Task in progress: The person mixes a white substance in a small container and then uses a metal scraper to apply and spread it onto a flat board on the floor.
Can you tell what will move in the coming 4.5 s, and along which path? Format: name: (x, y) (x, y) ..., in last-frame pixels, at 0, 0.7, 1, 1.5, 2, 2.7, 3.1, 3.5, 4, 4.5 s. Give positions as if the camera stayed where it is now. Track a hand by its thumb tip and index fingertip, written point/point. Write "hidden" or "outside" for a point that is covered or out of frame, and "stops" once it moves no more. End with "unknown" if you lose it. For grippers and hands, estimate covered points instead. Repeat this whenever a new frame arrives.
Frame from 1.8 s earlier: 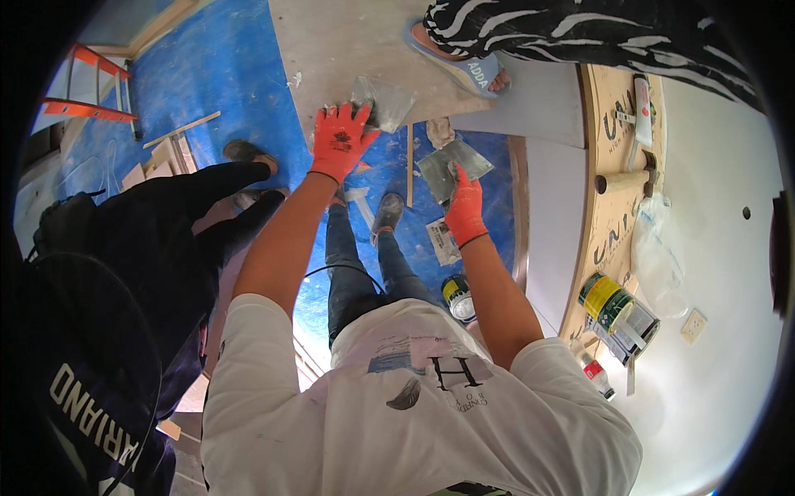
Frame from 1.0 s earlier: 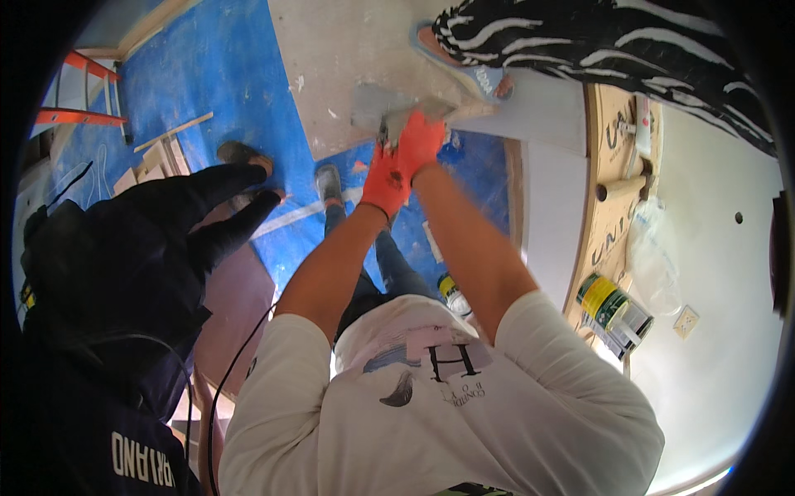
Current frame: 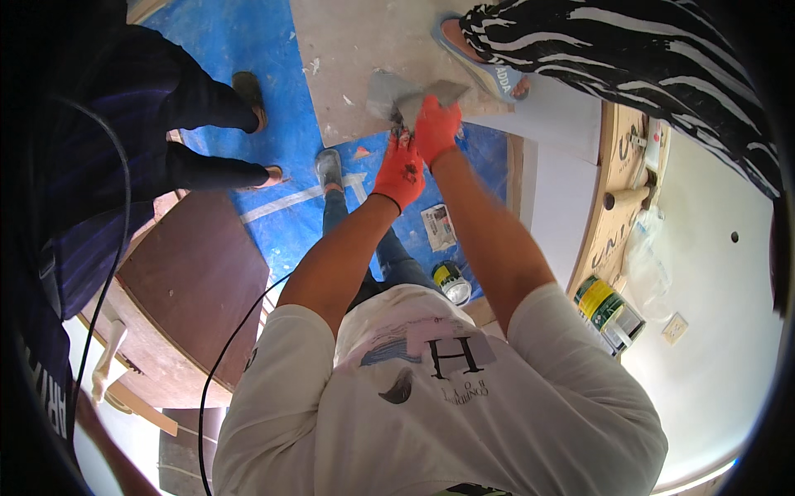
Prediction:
flat metal scraper blade: (390, 95) (395, 93) (383, 91) (408, 71) (428, 115) (392, 133) (346, 174) (420, 171) (424, 177) (439, 157)
flat metal scraper blade: (430, 100) (429, 111) (407, 83) (444, 41) (484, 138) (458, 153) (380, 98) (366, 100) (366, 107) (375, 94)
left hand: (421, 173)/(418, 140) (425, 178)/(420, 144) (431, 154)/(430, 138) (418, 159)/(421, 115) (421, 145)/(423, 115) (409, 163)/(402, 155) (354, 181)/(352, 176) (374, 152)/(353, 132) (368, 152)/(360, 114) (391, 144)/(382, 117)
right hand: (426, 98)/(423, 97) (423, 106)/(424, 102) (397, 84)/(400, 78) (430, 63)/(428, 59) (476, 154)/(472, 147) (458, 175)/(455, 158) (399, 140)/(396, 105) (426, 179)/(425, 151) (432, 177)/(430, 163) (430, 172)/(437, 150)

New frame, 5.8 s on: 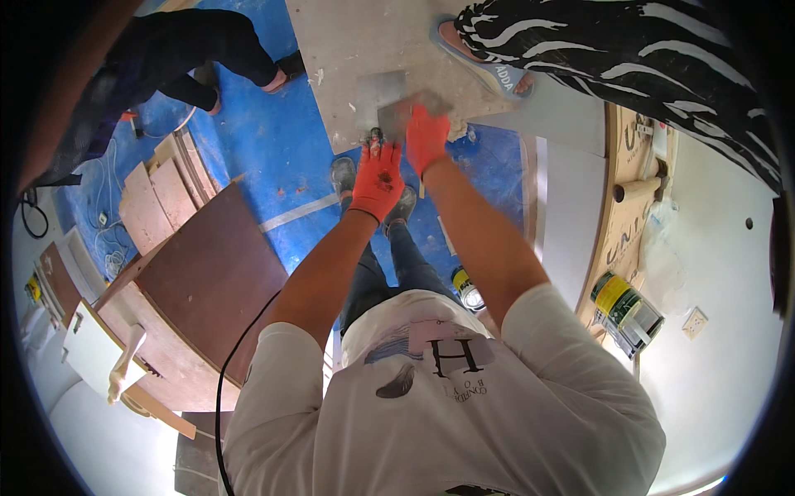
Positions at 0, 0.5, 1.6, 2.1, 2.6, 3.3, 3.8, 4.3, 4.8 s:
flat metal scraper blade: (412, 117) (454, 114) (384, 112) (386, 103) (388, 106) (384, 78) (398, 93) (389, 88) (369, 88)
left hand: (396, 172)/(392, 143) (396, 133)/(394, 103) (413, 168)/(404, 147) (414, 170)/(404, 141) (418, 172)/(407, 144) (415, 172)/(406, 136) stops
right hand: (416, 100)/(413, 96) (461, 125)/(464, 103) (377, 108)/(383, 108) (389, 96)/(392, 102) (382, 104)/(388, 102) (382, 92)/(389, 84) (402, 84)/(409, 82) (384, 78)/(391, 79) (370, 92)/(374, 91)

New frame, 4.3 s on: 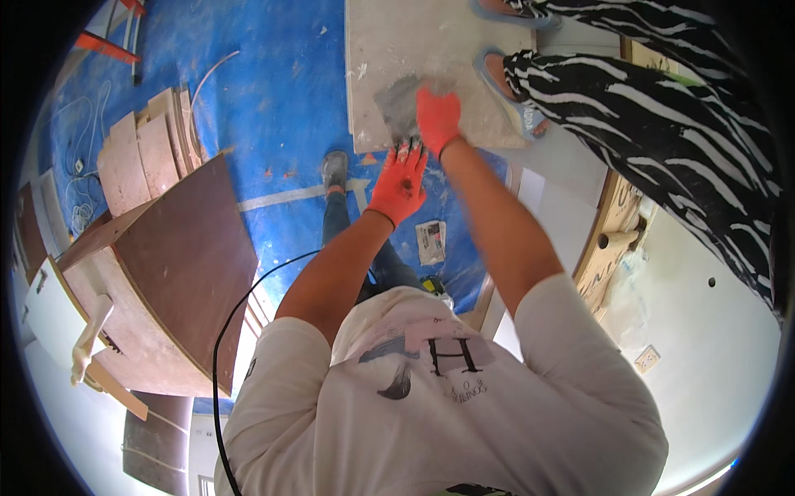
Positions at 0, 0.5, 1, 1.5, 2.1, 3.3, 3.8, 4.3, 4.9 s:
flat metal scraper blade: (415, 103) (394, 97) (446, 122) (462, 191) (430, 133) (422, 117) (423, 126) (433, 133) (434, 111)
flat metal scraper blade: (396, 99) (390, 119) (399, 101) (417, 126) (414, 117) (406, 129) (406, 119) (414, 117) (409, 123)
left hand: (422, 189)/(422, 153) (418, 188)/(417, 155) (417, 165)/(408, 134) (412, 176)/(401, 142) (423, 172)/(422, 147) (420, 176)/(421, 150) (430, 178)/(426, 162) (419, 174)/(422, 149) (420, 178)/(423, 147)
right hand: (413, 92)/(419, 94) (394, 101)/(398, 101) (443, 122)/(444, 113) (472, 184)/(466, 178) (438, 127)/(435, 122) (426, 115)/(431, 110) (423, 118)/(428, 112) (439, 112)/(442, 109) (447, 131)/(449, 123)

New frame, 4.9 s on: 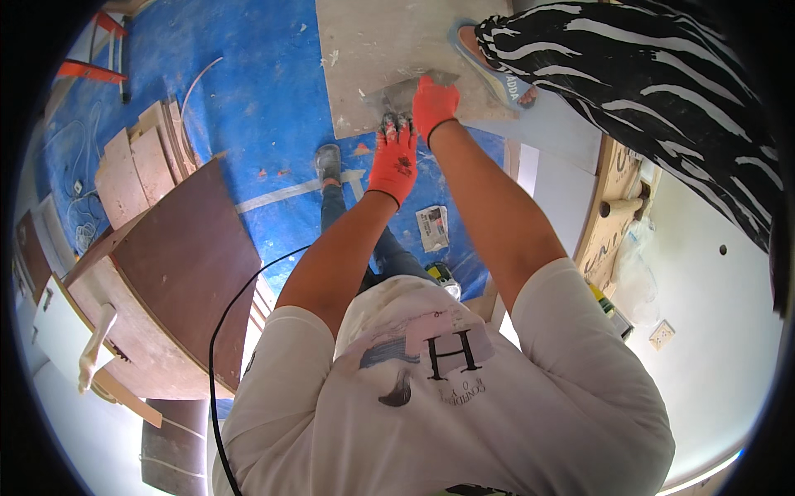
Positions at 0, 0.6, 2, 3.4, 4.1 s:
flat metal scraper blade: (417, 92) (413, 94) (427, 86) (401, 92) (411, 95)
right hand: (432, 111)/(434, 103) (417, 91)/(420, 86) (439, 98)/(441, 91) (398, 105)/(404, 97) (409, 109)/(415, 102)

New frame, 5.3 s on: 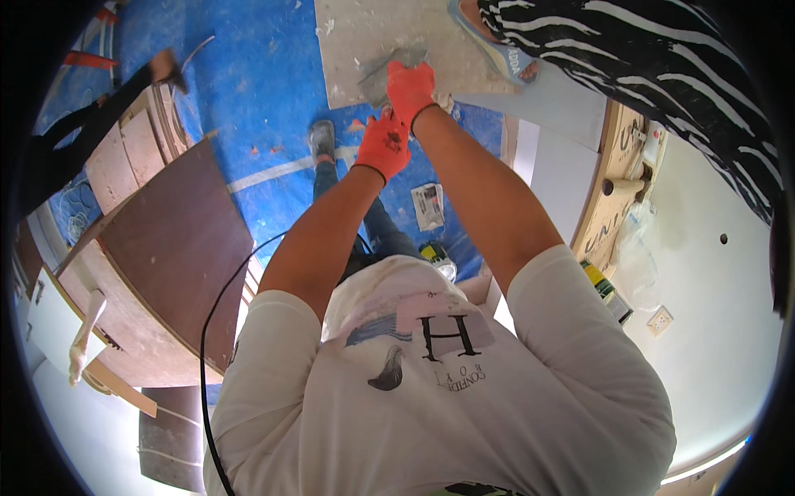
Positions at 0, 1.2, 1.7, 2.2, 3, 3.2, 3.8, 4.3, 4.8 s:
flat metal scraper blade: (390, 76) (506, 164) (513, 172) (603, 224) (553, 154) (457, 161) (563, 190) (577, 268) (584, 281)
flat metal scraper blade: (381, 94) (398, 79) (507, 168) (463, 111) (452, 164) (408, 85) (463, 161) (490, 180) (512, 212)
left hand: (404, 145)/(401, 127) (405, 97)/(408, 71) (499, 201)/(508, 169) (491, 110)/(494, 97) (458, 104)/(493, 118) (406, 24)/(489, 111) (526, 108)/(542, 140) (520, 134)/(532, 144) (572, 180)/(541, 188)
right hand: (397, 79)/(392, 75) (508, 165)/(504, 155) (501, 182)/(493, 166) (572, 244)/(582, 222) (490, 206)/(524, 180) (473, 213)/(515, 177) (557, 210)/(585, 181) (574, 275)/(573, 236) (569, 290)/(571, 253)

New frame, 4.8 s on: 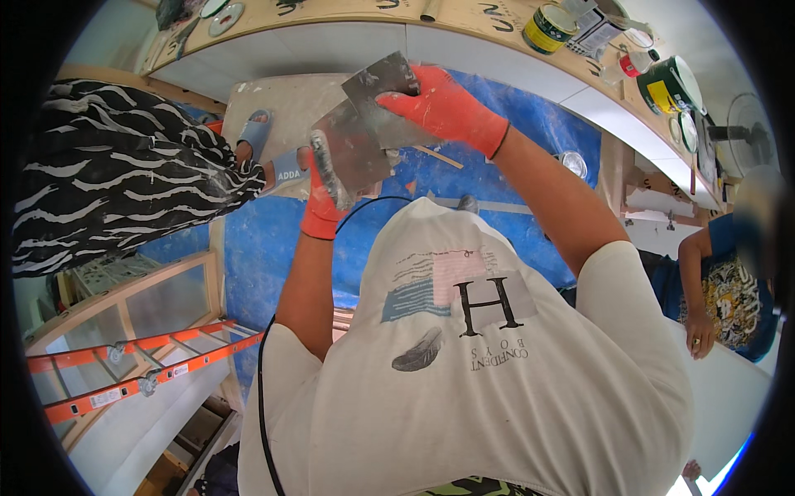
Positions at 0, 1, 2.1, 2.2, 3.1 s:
flat metal scraper blade: (388, 99) (435, 119) (355, 183) (352, 181) (383, 152)
flat metal scraper blade: (350, 149) (335, 145) (357, 214) (354, 211) (349, 140)
left hand: (307, 134)/(355, 119) (308, 142)/(328, 132) (394, 193)/(385, 187) (392, 191)/(382, 185) (362, 153)/(358, 156)
right hand: (367, 127)/(366, 114) (432, 127)/(427, 123) (351, 183)/(352, 176) (349, 178)/(350, 170) (392, 160)/(385, 150)

